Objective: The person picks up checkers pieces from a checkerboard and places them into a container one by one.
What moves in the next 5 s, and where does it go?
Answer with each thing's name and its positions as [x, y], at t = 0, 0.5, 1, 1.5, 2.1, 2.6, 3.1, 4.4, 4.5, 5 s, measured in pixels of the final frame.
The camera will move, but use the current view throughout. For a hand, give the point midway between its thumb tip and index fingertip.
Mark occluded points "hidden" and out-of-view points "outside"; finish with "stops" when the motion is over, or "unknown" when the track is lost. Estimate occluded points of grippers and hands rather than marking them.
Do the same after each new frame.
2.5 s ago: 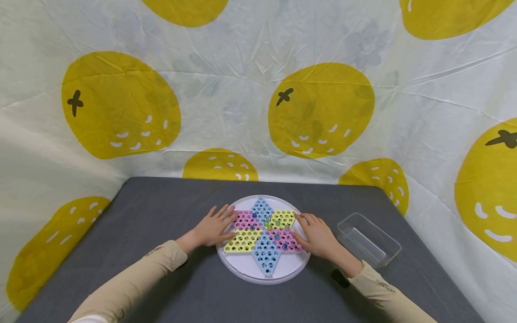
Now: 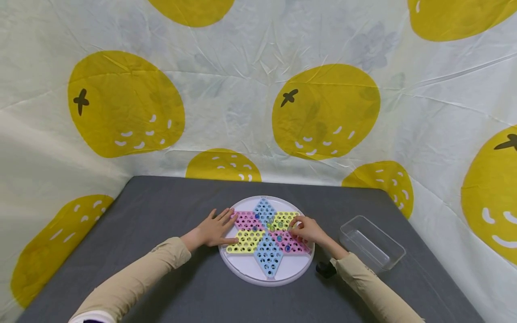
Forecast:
green glass marble: [290, 228] [290, 228] [290, 227] [291, 227] [301, 227] [308, 225] [319, 225] [361, 221] [363, 221] [370, 223]
right hand: [295, 231] [295, 232] [296, 231] [297, 231] [307, 230] [313, 228] [324, 227] [367, 223] [369, 224] [377, 227]

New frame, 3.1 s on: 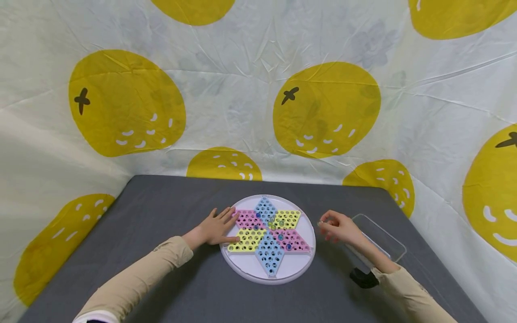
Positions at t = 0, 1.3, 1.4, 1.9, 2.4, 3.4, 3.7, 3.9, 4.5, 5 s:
green glass marble: [320, 223] [361, 218] [363, 219] [370, 221] [372, 223] [366, 257] stops
right hand: [325, 225] [368, 222] [370, 222] [378, 226] [379, 229] [380, 229] [373, 227] [368, 225] [346, 224] [328, 225]

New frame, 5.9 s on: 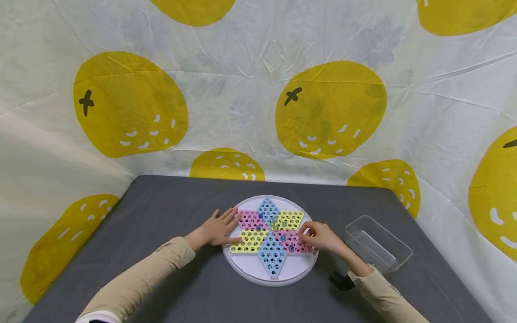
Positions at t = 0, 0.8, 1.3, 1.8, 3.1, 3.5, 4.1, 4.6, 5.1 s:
blue glass marble: [291, 248] [291, 248] [291, 248] [291, 248] [295, 247] [300, 246] [307, 243] [318, 238] [331, 233]
right hand: [305, 238] [298, 251] [297, 251] [297, 251] [301, 251] [306, 250] [313, 246] [324, 242] [337, 236]

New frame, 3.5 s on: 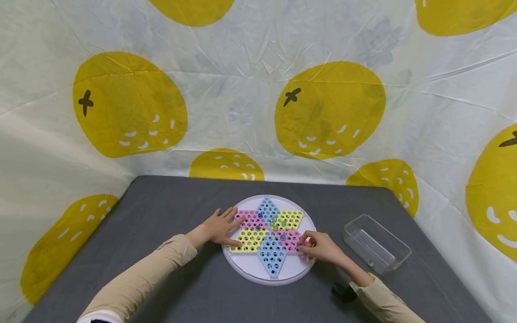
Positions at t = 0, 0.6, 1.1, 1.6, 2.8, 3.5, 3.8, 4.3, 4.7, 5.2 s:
blue glass marble: [300, 246] [307, 243] [317, 237] [331, 232] [363, 225] [375, 225] [376, 225] [377, 227] [378, 227] [363, 253]
right hand: [305, 249] [312, 246] [323, 241] [336, 236] [370, 228] [380, 228] [382, 228] stops

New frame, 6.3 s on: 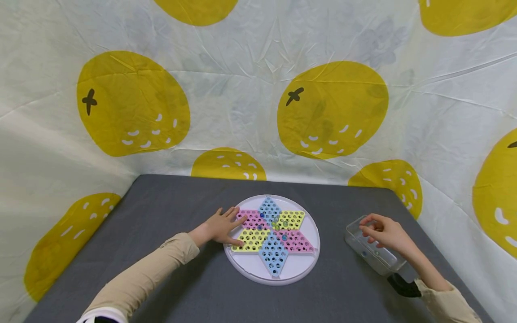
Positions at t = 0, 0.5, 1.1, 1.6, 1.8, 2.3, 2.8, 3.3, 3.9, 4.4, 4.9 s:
right hand: [366, 228] [352, 230] [329, 231] [314, 232] [307, 232] [296, 228] stops

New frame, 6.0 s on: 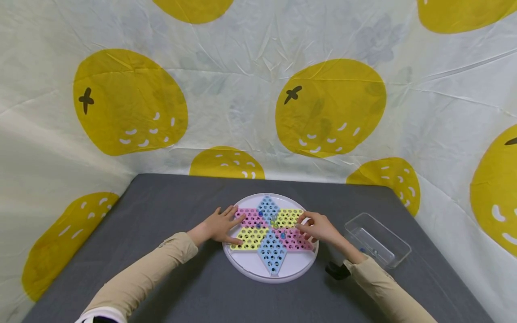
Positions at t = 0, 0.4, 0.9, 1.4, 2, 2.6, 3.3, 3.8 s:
green glass marble: [297, 224] [308, 226] [324, 230] [341, 228] [361, 225] [370, 221] [372, 218] [357, 244]
right hand: [303, 227] [314, 229] [329, 232] [347, 229] [366, 227] [376, 223] stops

